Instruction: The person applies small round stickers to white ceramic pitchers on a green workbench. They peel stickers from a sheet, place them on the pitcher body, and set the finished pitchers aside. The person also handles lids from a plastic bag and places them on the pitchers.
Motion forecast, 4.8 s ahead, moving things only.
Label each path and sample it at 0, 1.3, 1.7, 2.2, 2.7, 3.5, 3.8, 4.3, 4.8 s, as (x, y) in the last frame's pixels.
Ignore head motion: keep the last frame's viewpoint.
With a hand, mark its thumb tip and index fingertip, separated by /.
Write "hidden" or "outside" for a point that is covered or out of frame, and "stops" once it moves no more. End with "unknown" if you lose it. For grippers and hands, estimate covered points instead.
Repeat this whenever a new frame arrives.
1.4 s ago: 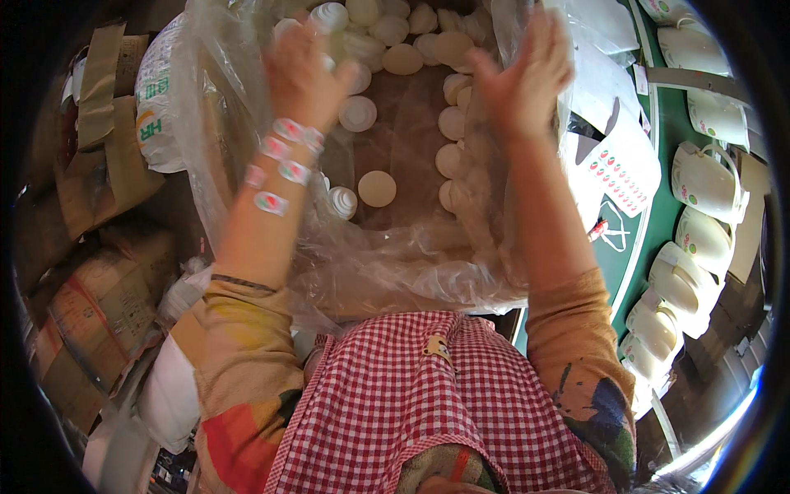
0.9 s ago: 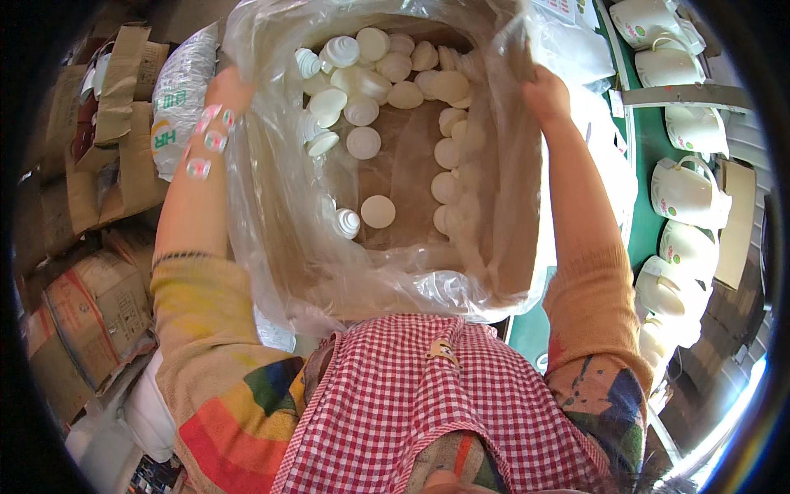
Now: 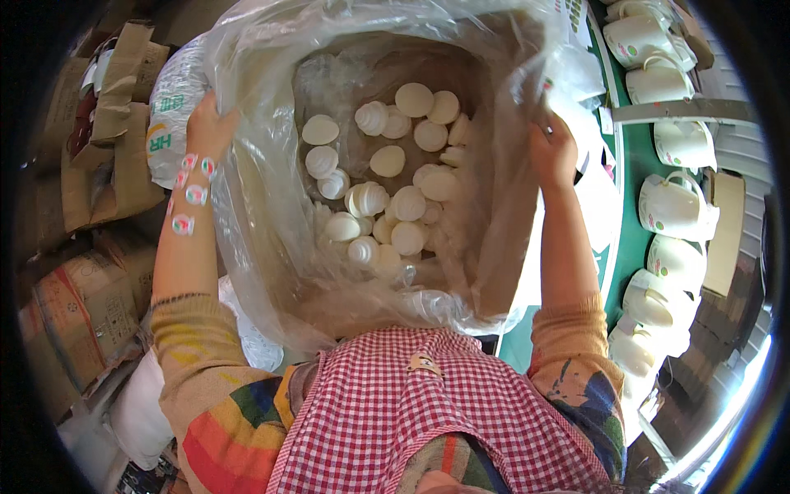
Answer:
cardboard box lined with a plastic bag: (380, 173) (402, 161) stops
bunch of white lids: (389, 207) (399, 210) (394, 210) (423, 189) (663, 399) (657, 414) (642, 419) (647, 411) hidden
white lid: hidden hidden hidden hidden hidden hidden (693, 355) (678, 335) (674, 337)
white lid: hidden hidden hidden hidden hidden hidden (697, 335) (695, 313) (688, 321)
white lid: hidden hidden hidden hidden hidden hidden hidden (658, 422) (690, 364)
left hand: (235, 107)/(224, 94) (389, 199)/(378, 208) (381, 204)/(375, 209) (392, 177)/(380, 167) (656, 362)/(667, 338) (659, 397)/(672, 381) (680, 354)/(694, 344) (686, 316)/(691, 324) (692, 329)/(700, 318)
right hand: (535, 128)/(545, 117) (412, 228)/(416, 194) (401, 214)/(409, 189) (413, 193)/(444, 155) (645, 377)/(664, 373) (634, 398)/(644, 397) (638, 414)/(643, 417) (647, 406)/(652, 411) (682, 359)/(691, 364)

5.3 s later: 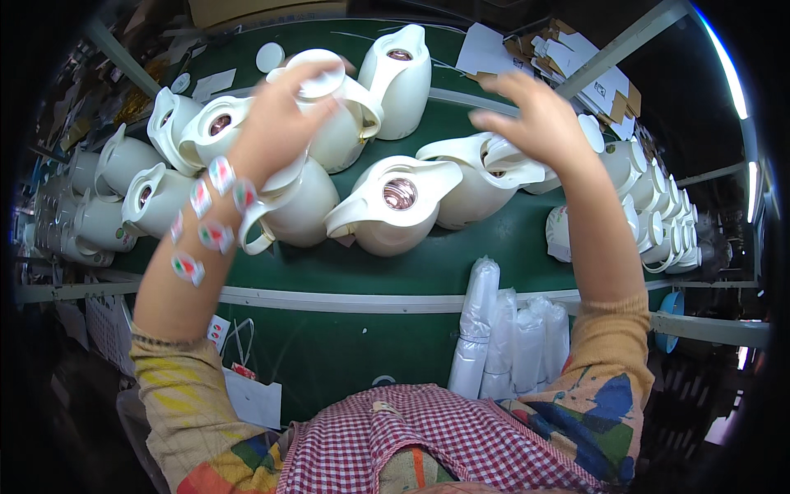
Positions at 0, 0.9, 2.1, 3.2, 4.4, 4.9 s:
white pitcher: (473, 183) (489, 202) (430, 369) (417, 360) (431, 359) (439, 370)
white lid: (506, 154) (546, 174) (488, 373) (475, 361) (492, 371) (506, 389)
round red and green sticker: hidden hidden hidden hidden (401, 394) (421, 402)
left hand: (330, 105)/(338, 71) (495, 181)/(492, 159) (442, 380)/(427, 380) (443, 371)/(429, 374) (471, 370)/(461, 367) (470, 407)/(471, 392)
right hand: (475, 116)/(485, 81) (523, 181)/(567, 156) (478, 381)/(484, 341) (469, 366)/(466, 324) (478, 352)/(478, 330) (428, 422)/(429, 414)

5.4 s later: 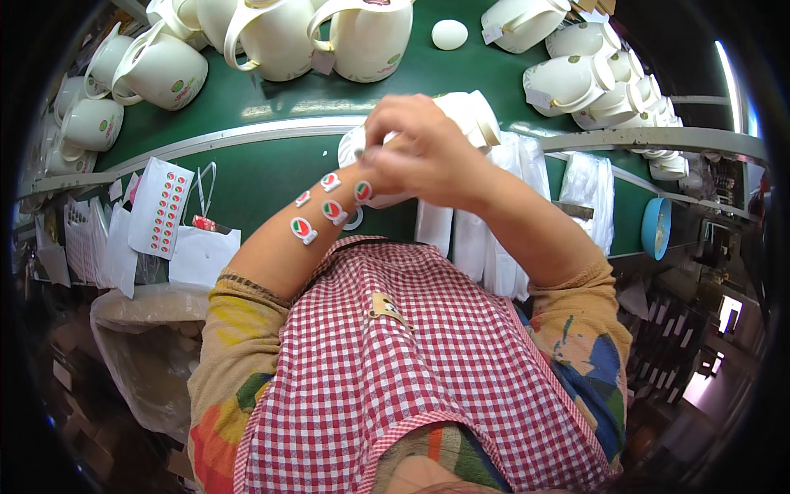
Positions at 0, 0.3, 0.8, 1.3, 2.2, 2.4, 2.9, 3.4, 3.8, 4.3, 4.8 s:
white pitcher: (438, 130) (418, 161) (405, 170) (407, 170) (528, 64) (532, 73) stops
white pitcher: (370, 40) (370, 40) (370, 40) (370, 40) (370, 40) (380, 29) (390, 32) (389, 99) (382, 138) (388, 132) (378, 134)
white lid: (485, 119) (429, 81) (421, 98) (421, 99) (568, 47) (570, 56) stops
white lid: (449, 35) (449, 35) (449, 35) (449, 35) (449, 35) (449, 35) (460, 36) (447, 73) (443, 122) (456, 111) (426, 113)
round red and green sticker: (362, 156) (456, 177) (411, 210) (405, 212) hidden hidden hidden hidden hidden hidden hidden
left hand: (440, 158)/(440, 150) (419, 94)/(425, 105) (434, 117)/(436, 125) (437, 121)/(439, 126) (364, 34)/(352, 11) (331, 26)/(325, 21) (350, 35)/(353, 45) (377, 109)/(373, 121) (393, 160)/(388, 167) (391, 150)/(385, 162) (378, 141)/(375, 143)
right hand: (386, 154)/(386, 146) (466, 170)/(465, 172) (420, 202)/(417, 205) (413, 210)/(430, 211) (539, 70)/(537, 70) (536, 81)/(548, 80) (444, 34)/(478, 21) (443, 99)/(440, 33) (429, 151)/(421, 96) (441, 135)/(444, 82) (421, 130)/(404, 80)

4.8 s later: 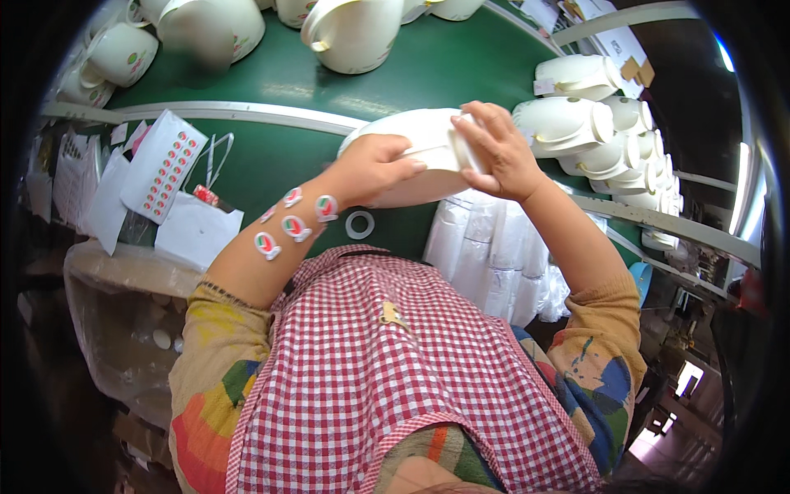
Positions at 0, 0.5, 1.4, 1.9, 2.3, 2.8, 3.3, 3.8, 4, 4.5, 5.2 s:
white pitcher: (413, 154) (424, 120) (400, 151) (395, 161) (394, 162) (393, 160) (399, 162) (502, 55) (519, 46) (545, 58) (545, 58)
white pitcher: (355, 33) (355, 33) (355, 33) (355, 33) (355, 33) (355, 33) (355, 33) (355, 33) (355, 33) (380, 18) (413, 128)
white lid: (469, 148) (484, 106) (427, 80) (408, 87) (412, 87) (411, 86) (414, 87) (545, 45) (551, 23) (582, 44) (582, 44)
white lid: outside outside outside outside outside outside outside outside outside outside (485, 110)
round red and green sticker: (326, 207) (326, 207) (464, 198) (425, 212) (414, 204) (408, 194) (411, 193) hidden hidden hidden hidden
left hand: (420, 164)/(414, 164) (449, 156)/(435, 152) (436, 108)/(437, 111) (424, 102)/(423, 106) (430, 103)/(427, 104) (429, 100)/(426, 102) (429, 102)/(428, 104) (493, 110)/(491, 93) (452, 94)/(454, 81) (338, 20)/(344, 30) (422, 139)/(412, 156)
right hand: (462, 165)/(461, 113) (401, 217)/(399, 189) (466, 194)/(462, 191) (424, 216)/(422, 218) (416, 198)/(417, 201) (411, 195)/(413, 194) (406, 211)/(444, 154) (522, 87)/(522, 81) (536, 57)/(540, 53) (529, 44)/(546, 39) (457, 140)/(461, 88)

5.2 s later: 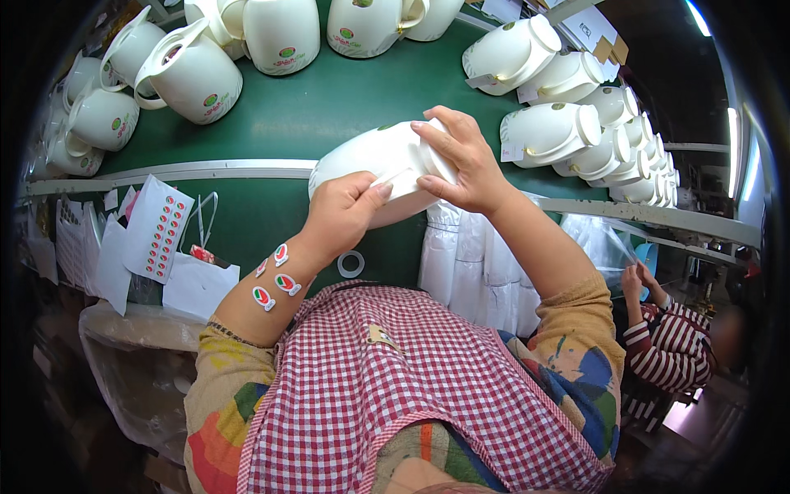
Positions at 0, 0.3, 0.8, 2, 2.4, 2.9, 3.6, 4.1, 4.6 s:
white pitcher: (377, 173) (375, 190) (365, 227) (388, 199) (399, 221) (392, 212) (373, 209) (368, 194) (375, 205)
white lid: (438, 151) (440, 174) (422, 210) (446, 171) (448, 213) (436, 174) (447, 192) (443, 169) (356, 137)
round red and green sticker: (281, 254) (281, 254) (281, 254) (281, 254) (281, 254) (281, 254) (352, 275) (342, 262) (379, 286)
left hand: (385, 186)/(380, 203) (409, 215)/(396, 224) (369, 198)/(352, 219) (395, 190)/(382, 203) (370, 207)/(366, 223) (393, 213)/(389, 214) (421, 221)/(420, 215) (427, 192)/(422, 182) (377, 147)/(381, 151)
right hand: (421, 180)/(416, 125) (423, 180)/(434, 131) (424, 235)/(397, 214) (433, 188)/(433, 135) (432, 227)/(418, 176) (422, 175)/(420, 144) (356, 266)/(357, 260) (357, 261)/(359, 251) (390, 268)/(387, 267)

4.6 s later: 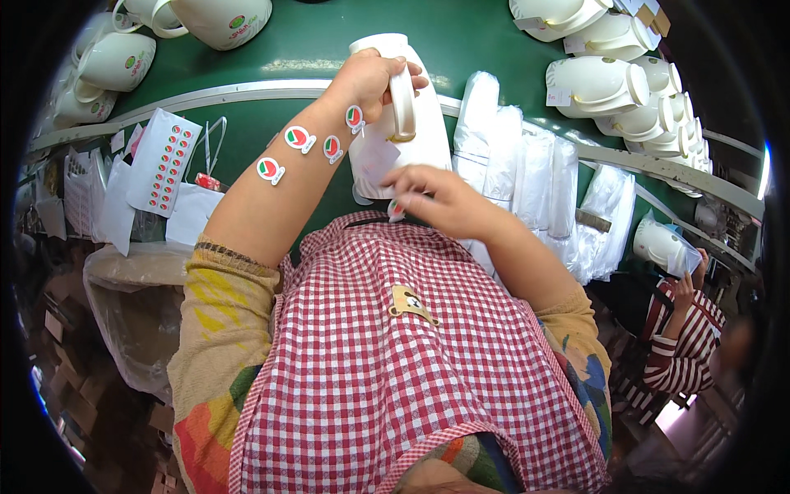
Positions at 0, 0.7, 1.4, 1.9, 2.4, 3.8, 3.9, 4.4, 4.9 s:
white pitcher: (397, 121) (397, 116) (432, 74) (537, 43) (546, 53) stops
white pitcher: outside outside outside outside outside (358, 149) (360, 151) (362, 141) (356, 144)
white lid: (379, 43) (388, 39) outside (582, 32) (593, 39) stops
white lid: hidden hidden hidden hidden outside (416, 127) (423, 132) (416, 101) (396, 114)
round red and green sticker: (396, 210) (409, 162) (408, 150) hidden hidden hidden hidden hidden hidden
left hand: (403, 58)/(408, 64) (412, 53)/(415, 60) (476, 62)/(476, 57) (535, 90)/(533, 79) outside (352, 179)/(352, 185) (353, 169)/(349, 180) (349, 137)/(347, 152) (317, 141)/(320, 161)
right hand: (411, 188)/(408, 187) (412, 152)/(414, 152) (472, 153)/(480, 157) (564, 55)/(563, 55) outside (398, 142)/(403, 89) (412, 156)/(409, 95) (402, 117)/(398, 66) (397, 144)/(372, 80)

